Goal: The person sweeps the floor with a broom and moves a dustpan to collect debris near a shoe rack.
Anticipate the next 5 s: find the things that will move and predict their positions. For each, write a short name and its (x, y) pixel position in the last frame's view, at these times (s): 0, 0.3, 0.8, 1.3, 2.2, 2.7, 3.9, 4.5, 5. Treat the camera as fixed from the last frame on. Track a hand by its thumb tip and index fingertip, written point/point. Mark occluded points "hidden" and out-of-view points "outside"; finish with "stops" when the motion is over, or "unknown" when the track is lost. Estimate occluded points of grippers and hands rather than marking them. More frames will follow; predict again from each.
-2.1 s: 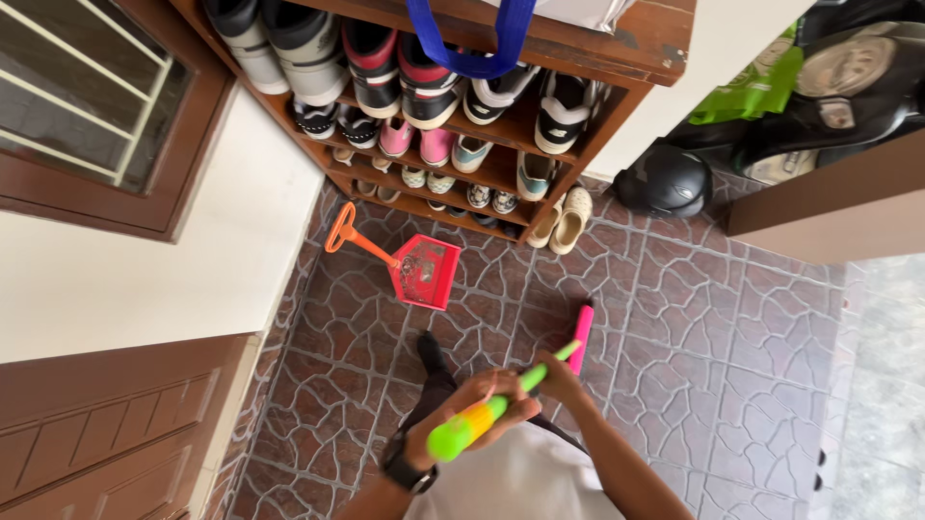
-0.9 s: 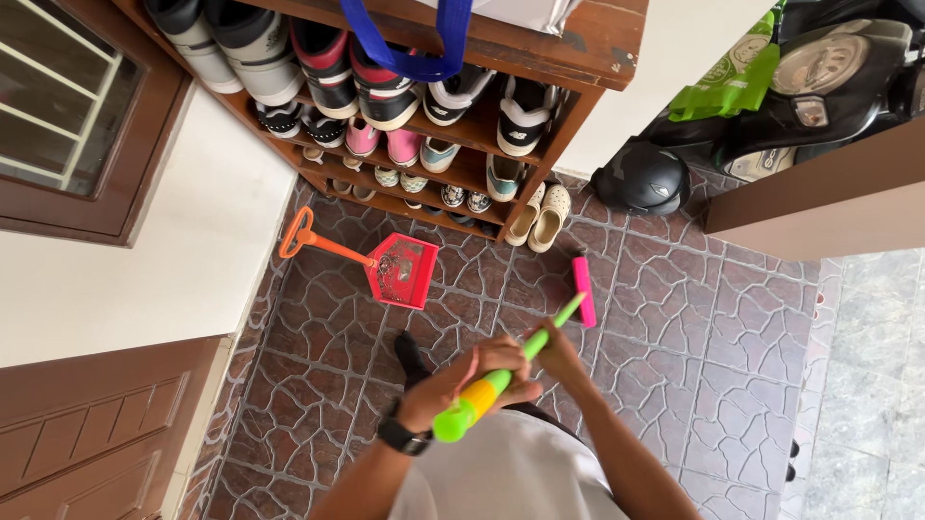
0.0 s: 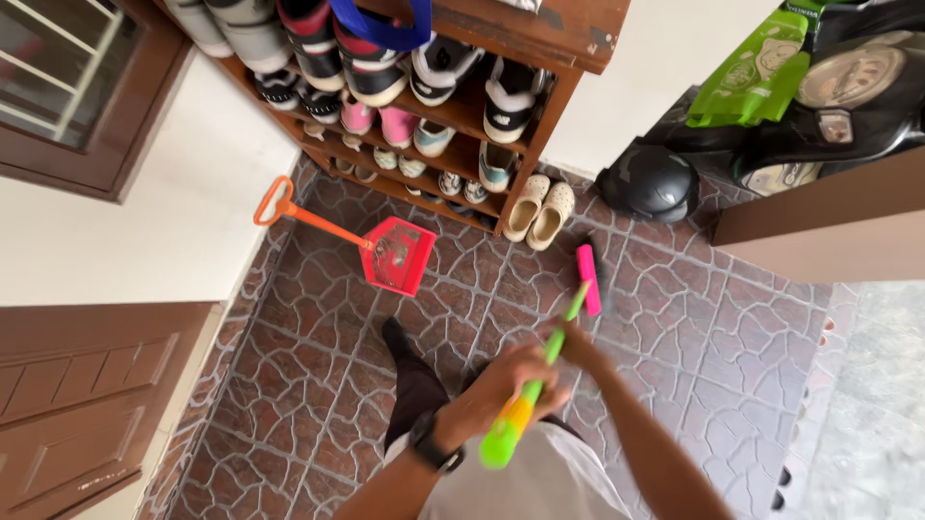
green-handled broom with pink head: (552, 348) (470, 384) (507, 411) (334, 390) (256, 398) (342, 392) (246, 407) (501, 412) (496, 407)
red dustpan with orange handle: (387, 253) (387, 253) (387, 253) (387, 253) (387, 253) (387, 253) (387, 253) (387, 253) (311, 276)
left hand: (566, 398)/(542, 393) (472, 474)/(443, 473) (460, 447)/(455, 449) (272, 467)/(242, 466) (169, 519)/outside (250, 439)/(237, 447) outside (245, 210)/(234, 199) (233, 242)/(240, 254)
right hand: (542, 338)/(544, 321) (468, 368)/(474, 358) (530, 389)/(536, 382) (361, 362)/(373, 355) (294, 362)/(311, 355) (389, 374)/(391, 358) (292, 380)/(307, 371) (470, 389)/(472, 392) (460, 388)/(469, 390)

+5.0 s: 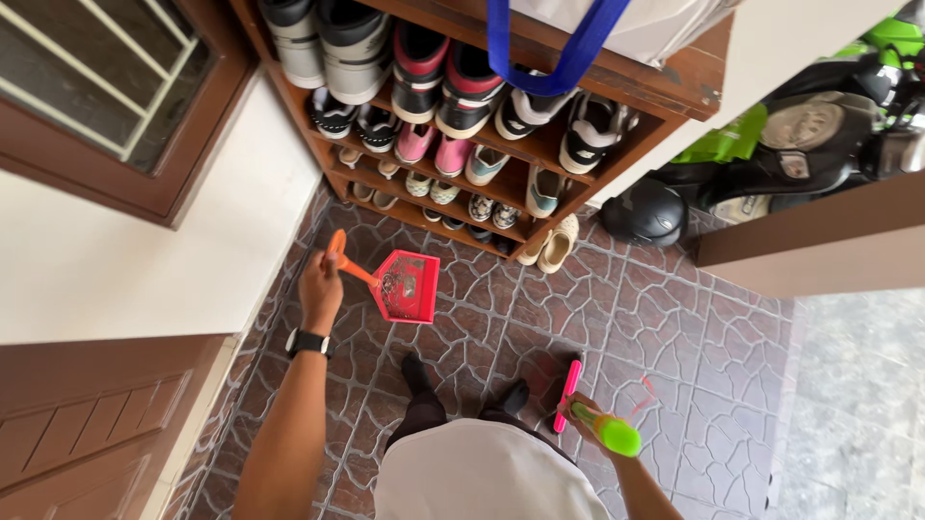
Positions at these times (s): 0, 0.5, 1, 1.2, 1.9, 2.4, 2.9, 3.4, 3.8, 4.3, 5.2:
green-handled broom with pink head: (591, 419) (520, 405) (448, 408) (409, 402) (360, 442) (322, 445) (402, 428) (373, 431) (494, 425) (445, 431) (509, 448)
red dustpan with orange handle: (397, 286) (345, 323) (357, 323) stops
left hand: (334, 249)/(333, 262) (245, 320)/(250, 323) (333, 446)/(321, 386) (381, 519)/(367, 464) outside outside (351, 497)/(329, 514) outside (460, 481)/(448, 474) outside outside
right hand: (553, 401)/(558, 403) (516, 404)/(511, 397) (447, 389)/(442, 381) (436, 374)/(427, 362) (381, 408)/(391, 398) (336, 414)/(347, 405) (429, 401)/(430, 390) (390, 409)/(396, 398) (511, 410)/(510, 391) (448, 415)/(447, 401) (491, 416)/(498, 407)

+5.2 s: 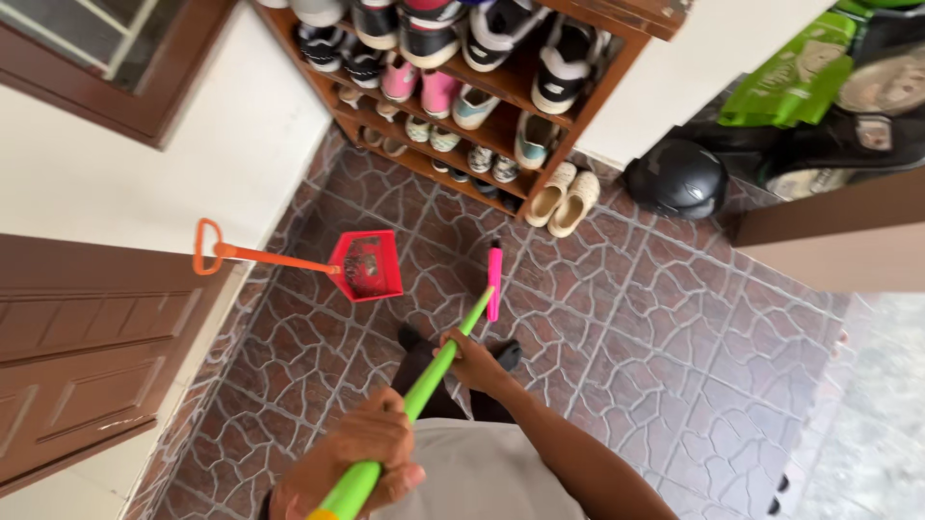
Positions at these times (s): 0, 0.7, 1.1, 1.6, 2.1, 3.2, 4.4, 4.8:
green-handled broom with pink head: (431, 377) (415, 382) (307, 378) (323, 371) (220, 377) (544, 450) (430, 431) (386, 416)
red dustpan with orange handle: (356, 266) (356, 266) (356, 266) (356, 266) (356, 266) (347, 281) (356, 288) (356, 288)
left hand: (422, 476)/(379, 469) (379, 426)/(358, 431) (217, 454)/(199, 458) (232, 408)/(217, 424) (97, 422)/(64, 425) (253, 251)/(267, 253) (280, 294)/(292, 268) (303, 477)/(303, 468)
right hand: (438, 356)/(447, 348) (429, 360)/(441, 362) (347, 355)/(359, 346) (371, 352)/(373, 338) (282, 355)/(293, 350) (474, 393)/(477, 391) (422, 405)/(431, 399) (410, 405)/(420, 395)

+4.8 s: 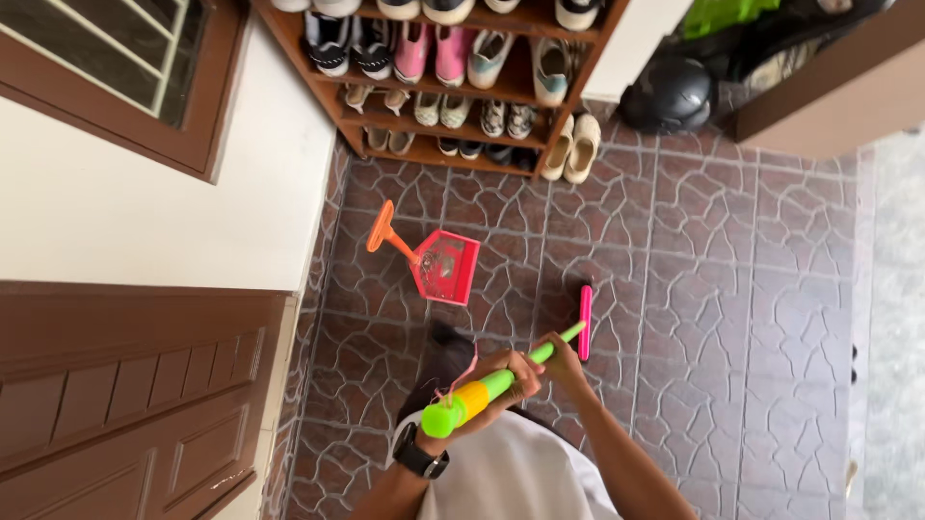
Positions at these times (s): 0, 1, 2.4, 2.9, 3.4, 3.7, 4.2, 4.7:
green-handled broom with pink head: (538, 357) (395, 377) (387, 369) (553, 375) (614, 466) (607, 461) (547, 434) (519, 466)
red dustpan with orange handle: (437, 264) (437, 264) (437, 264) (437, 264) (402, 273) (409, 292) (418, 304) (410, 317)
left hand: (533, 399)/(526, 394) (345, 423)/(325, 426) (367, 411)/(337, 416) (381, 289)/(370, 262) (367, 248)/(369, 257) (380, 271)/(385, 268) (378, 289)/(371, 266) outside/(517, 500)
right hand: (530, 360)/(536, 347) (422, 365)/(425, 354) (396, 358)/(405, 347) (498, 355)/(504, 346) (568, 409)/(566, 414) (561, 407)/(559, 412) (544, 400)/(534, 408) (519, 450)/(523, 432)

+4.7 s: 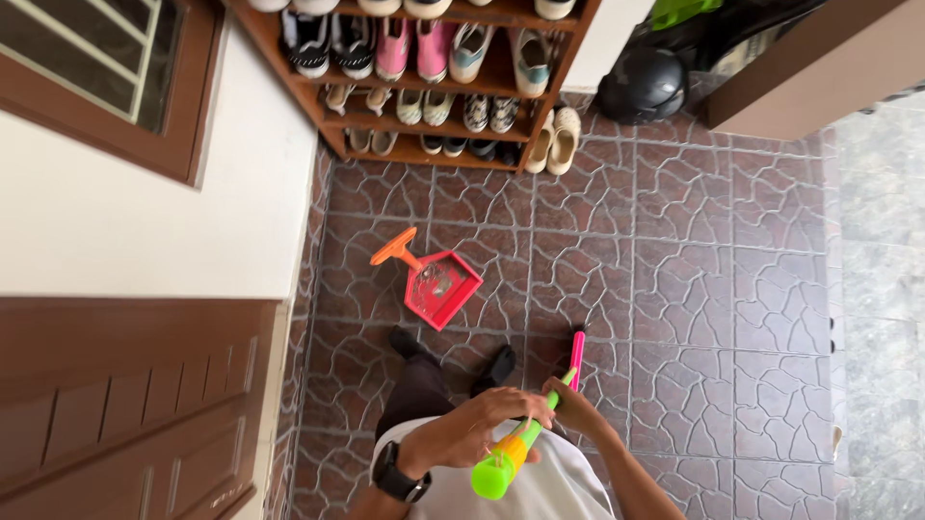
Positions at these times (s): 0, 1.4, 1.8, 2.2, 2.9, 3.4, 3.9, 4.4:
green-handled broom with pink head: (542, 413) (386, 425) (472, 475) (380, 424) (460, 451) (473, 389) (611, 469) (596, 464)
red dustpan with orange handle: (434, 282) (434, 282) (434, 282) (434, 282) (434, 282) (434, 282) (421, 299) (384, 306)
left hand: (532, 465)/(545, 424) (318, 492)/(301, 485) (425, 508)/(427, 496) outside (439, 494)/(426, 488) (401, 443)/(412, 403) (396, 267)/(395, 263) (310, 293)/(311, 301)
right hand: (539, 410)/(542, 391) (412, 408)/(419, 395) (479, 442)/(483, 433) (395, 395)/(406, 382) (451, 444)/(464, 424) (442, 355)/(446, 355) (529, 403)/(526, 406) (516, 408)/(515, 410)

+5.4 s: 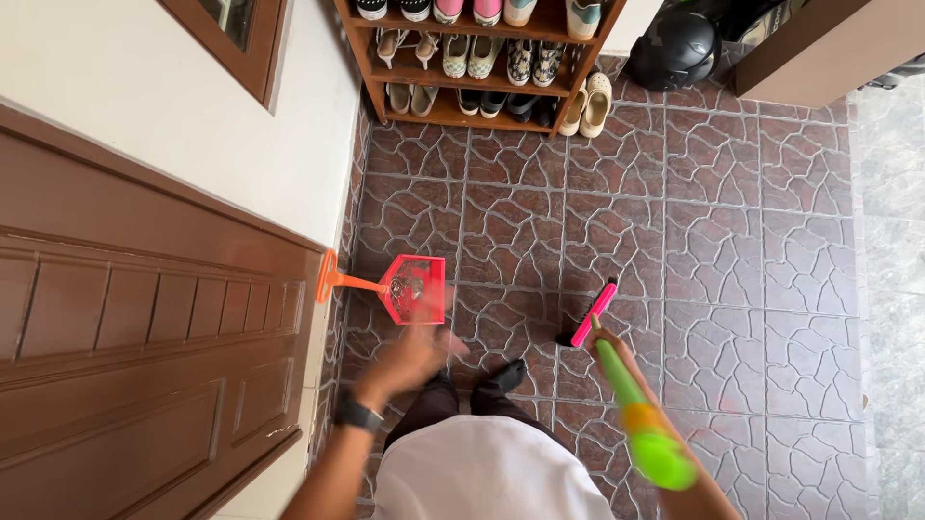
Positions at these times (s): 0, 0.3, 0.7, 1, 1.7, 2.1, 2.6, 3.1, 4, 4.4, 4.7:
green-handled broom with pink head: (617, 376) (505, 361) (404, 361) (466, 362) (409, 333) (515, 342) (493, 331) (595, 322) (608, 244) (540, 202) (592, 182)
left hand: (456, 340)/(443, 293) (477, 405)/(486, 373) (387, 421)/(357, 411) (422, 383)/(413, 388) (384, 370)/(355, 376) (492, 364)/(480, 365) (540, 386)/(508, 385) (596, 337)/(585, 344) (617, 233)/(606, 239) (603, 187)/(574, 188) (648, 147)/(626, 156)
right hand: (593, 335)/(593, 342) (506, 354)/(505, 339) (415, 351)/(423, 343) (499, 356)/(501, 339) (426, 331)/(432, 321) (535, 337)/(536, 321) (475, 337)/(481, 327) (594, 313)/(603, 299) (602, 245)/(614, 230) (515, 232)/(524, 226) (567, 212)/(570, 201)

